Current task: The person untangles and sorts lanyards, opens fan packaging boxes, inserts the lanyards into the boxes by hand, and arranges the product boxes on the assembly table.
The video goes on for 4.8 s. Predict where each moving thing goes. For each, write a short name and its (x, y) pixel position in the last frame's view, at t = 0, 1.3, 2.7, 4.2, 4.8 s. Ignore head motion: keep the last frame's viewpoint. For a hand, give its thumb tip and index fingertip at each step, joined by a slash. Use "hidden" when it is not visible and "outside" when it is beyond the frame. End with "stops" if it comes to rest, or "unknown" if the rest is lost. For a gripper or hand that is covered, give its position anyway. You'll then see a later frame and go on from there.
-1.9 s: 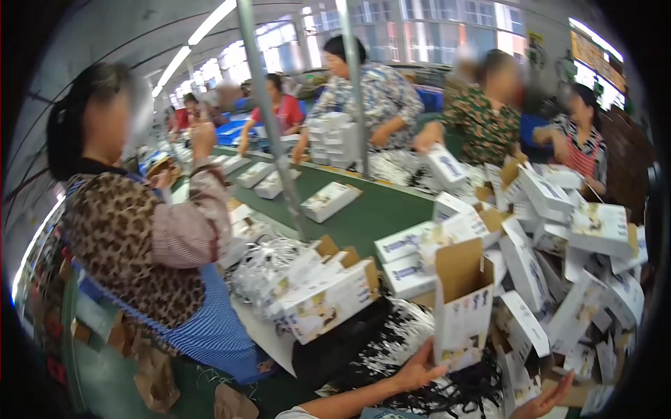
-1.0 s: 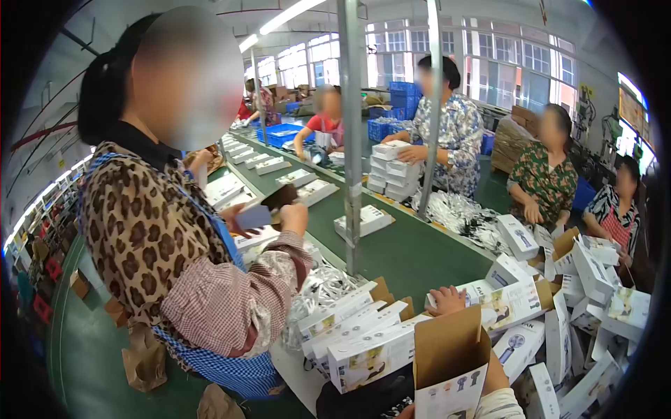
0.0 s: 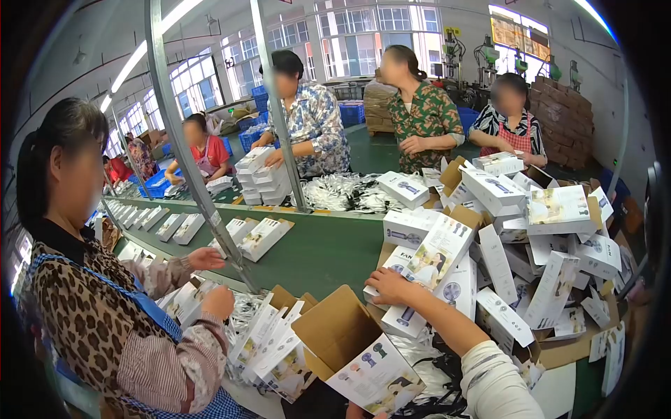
white fan box: (359, 354) (373, 291) (336, 241) (387, 222) (387, 222)
white fan box: (288, 369) (288, 369) (288, 369) (326, 333) (326, 245)
left hand: (380, 411)/(366, 387) (376, 356)/(345, 315) (311, 260)/(301, 255) (265, 357)/(261, 351) (266, 282)/(274, 280)
right hand: (374, 301)/(368, 284) (380, 327)/(371, 314) (379, 328)/(376, 316) stops

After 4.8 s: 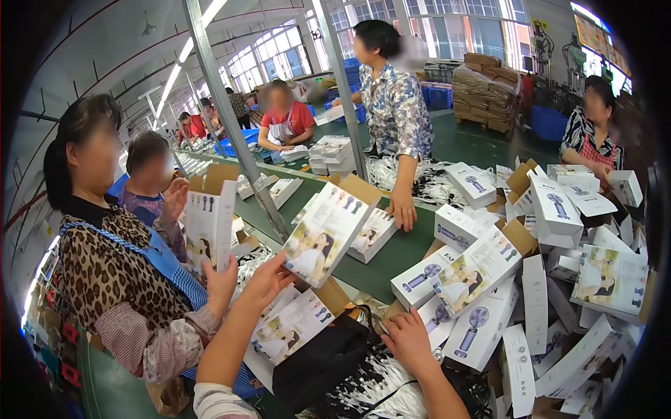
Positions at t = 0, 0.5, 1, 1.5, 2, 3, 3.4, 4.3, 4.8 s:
white fan box: (327, 230) (386, 221) (405, 235) (377, 242) stops
white fan box: (296, 323) (296, 323) (296, 323) (296, 323) (296, 323) (297, 323) (330, 258) (387, 246) (314, 216)
left hand: (281, 253)/(292, 253) (353, 227)/(361, 233) (374, 242)/(377, 247) (369, 284)/(358, 264) (290, 335)/(273, 317) (272, 339)/(266, 321) (297, 282)/(305, 276) (362, 259)/(352, 255) (275, 312)/(268, 302)

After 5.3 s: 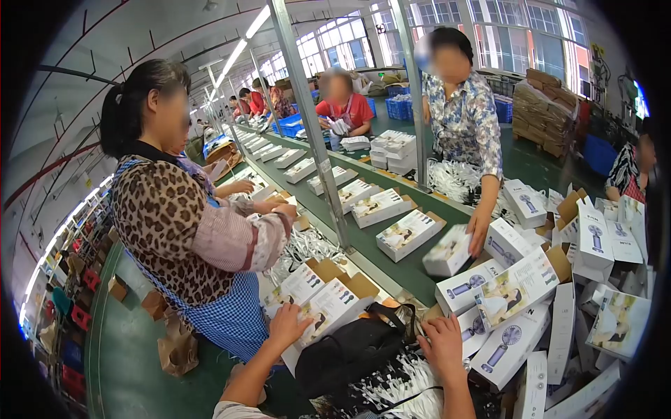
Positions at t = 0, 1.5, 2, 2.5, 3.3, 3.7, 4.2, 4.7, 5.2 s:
white fan box: (333, 306) (336, 283) (433, 232) (425, 226) stops
white fan box: (297, 289) (297, 289) (297, 289) (297, 289) (297, 289) (309, 293) (322, 298) (362, 286) (412, 243)
left hand: (310, 321)/(298, 313) (296, 304)/(307, 303) (384, 252)/(392, 256) (409, 270)/(399, 258) (298, 320)/(279, 292) (301, 321)/(295, 307) (304, 326)/(283, 294) (339, 323)/(322, 284) (400, 270)/(380, 245)

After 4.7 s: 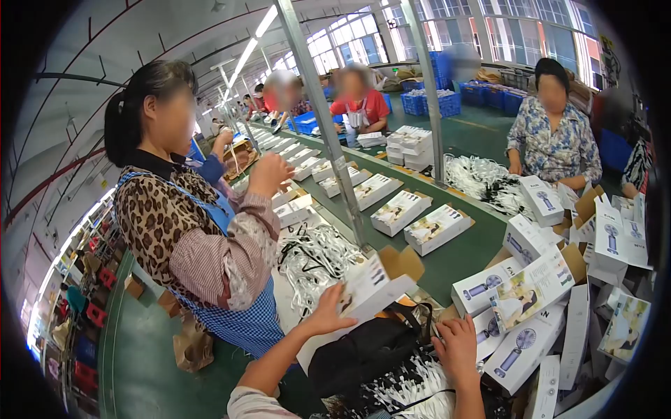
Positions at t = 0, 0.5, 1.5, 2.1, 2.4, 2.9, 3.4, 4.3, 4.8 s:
white fan box: (375, 285) (429, 241) (415, 251) (415, 251) (415, 251) (415, 251) (415, 251) (415, 251) hidden
black lanyard: hidden hidden hidden hidden hidden outside outside (376, 343) outside
left hand: (352, 322)/(335, 282) (415, 269)/(395, 243) (543, 392)/(527, 400) outside outside outside outside (386, 326)/(395, 344) outside
right hand: (435, 340)/(439, 326) (437, 339)/(441, 325) (435, 338)/(438, 327) (437, 389)/(443, 364) (467, 404)/(474, 383) outside outside outside outside

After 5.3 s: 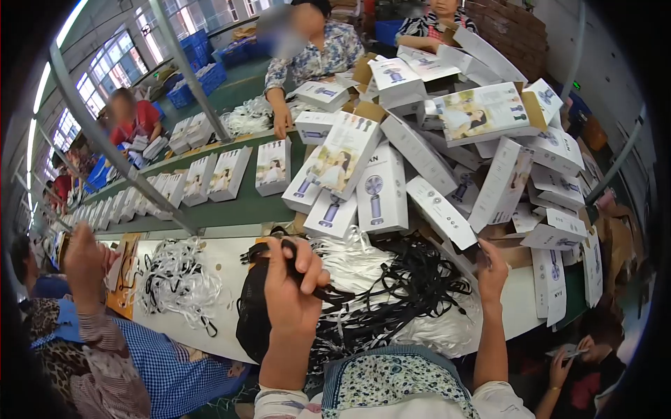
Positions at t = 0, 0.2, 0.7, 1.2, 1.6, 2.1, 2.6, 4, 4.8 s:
white fan box: (440, 213) (458, 226) (358, 326) (360, 303) (403, 252) (270, 173) (254, 164) stops
black lanyard: (296, 267) (287, 260) (133, 355) hidden hidden hidden hidden hidden hidden
black lanyard: hidden hidden hidden hidden hidden hidden hidden (400, 271) (413, 280)
left hand: (265, 241)/(288, 256) (260, 239)/(287, 256) (47, 287)/(140, 355) (332, 309)/(301, 265) (358, 325)/(350, 285) (257, 219)/(265, 212) (239, 189)/(249, 193) (386, 293)/(388, 278) (391, 297)/(384, 291)
right hand: (480, 252)/(487, 238) (498, 251)/(499, 246) (376, 293)/(379, 290) (402, 260)/(402, 259) (469, 188)/(452, 191) (410, 255)/(410, 239) (408, 261)/(410, 248) (411, 259)/(412, 247) (414, 281)/(414, 235)

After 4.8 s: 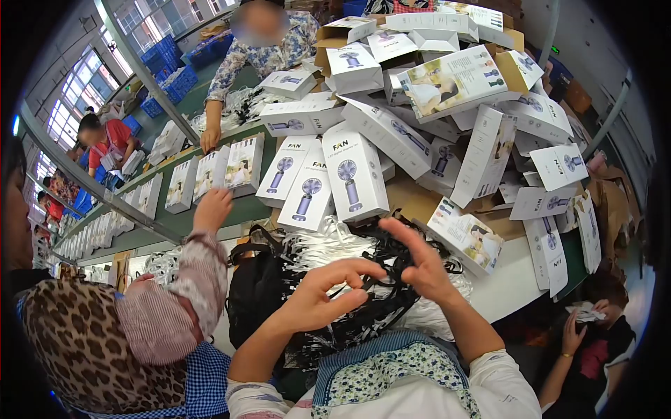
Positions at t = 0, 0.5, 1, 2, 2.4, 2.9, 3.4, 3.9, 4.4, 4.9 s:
white fan box: (462, 236) (462, 236) (462, 236) (434, 250) (413, 262) (445, 197) (377, 188) (294, 136) (233, 156) (212, 177)
black lanyard: (390, 278) (316, 325) (352, 290) (299, 247) (356, 251) hidden hidden hidden hidden hidden
left hand: (365, 300)/(357, 294) (282, 269)/(334, 257) (322, 275)/(336, 288) (267, 226)/(295, 242) (372, 256)/(358, 239) (406, 300)/(380, 238) (366, 280)/(344, 239) (305, 209)/(291, 184) (224, 178)/(237, 182) (234, 180)/(228, 184)
right hand: (391, 278)/(389, 225) (338, 397)/(336, 382) (389, 301)/(388, 314) (475, 295)/(480, 239) (449, 304)/(447, 245) (418, 279)/(469, 217) (392, 292)/(416, 228) (405, 260)/(407, 243) stops

